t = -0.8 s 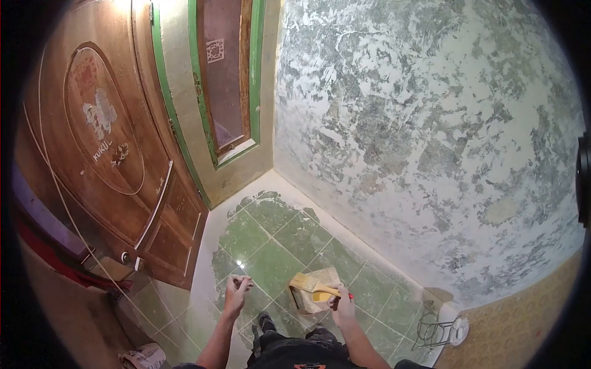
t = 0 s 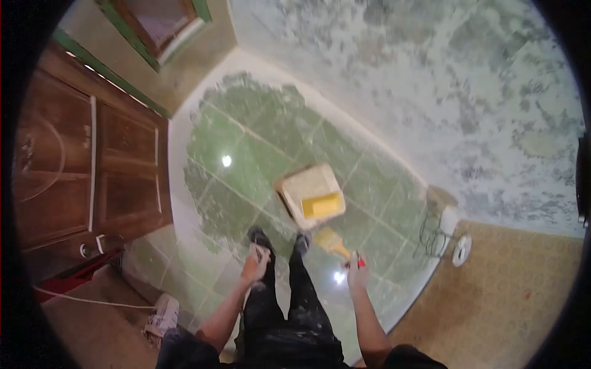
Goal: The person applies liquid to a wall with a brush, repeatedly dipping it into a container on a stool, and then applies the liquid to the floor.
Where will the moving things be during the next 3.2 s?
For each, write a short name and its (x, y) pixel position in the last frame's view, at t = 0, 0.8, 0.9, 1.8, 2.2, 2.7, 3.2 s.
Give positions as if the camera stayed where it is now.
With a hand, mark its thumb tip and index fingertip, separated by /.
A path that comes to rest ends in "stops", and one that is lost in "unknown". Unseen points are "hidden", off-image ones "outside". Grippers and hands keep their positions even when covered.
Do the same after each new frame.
wide paint brush with yellow, red-tipped handle: (337, 246) (328, 204) (327, 203) (333, 212) (328, 208) stops
left hand: (268, 252)/(262, 254) (297, 217)/(299, 215) (299, 215)/(299, 213) (300, 215)/(300, 213) (298, 221)/(299, 219) (297, 232)/(298, 229) (319, 293)/(317, 298)
right hand: (355, 254)/(350, 256) (332, 205)/(334, 205) (331, 203)/(334, 203) (345, 223)/(341, 221) (341, 218)/(334, 215) (338, 227)/(330, 228) (332, 310)/(323, 310)

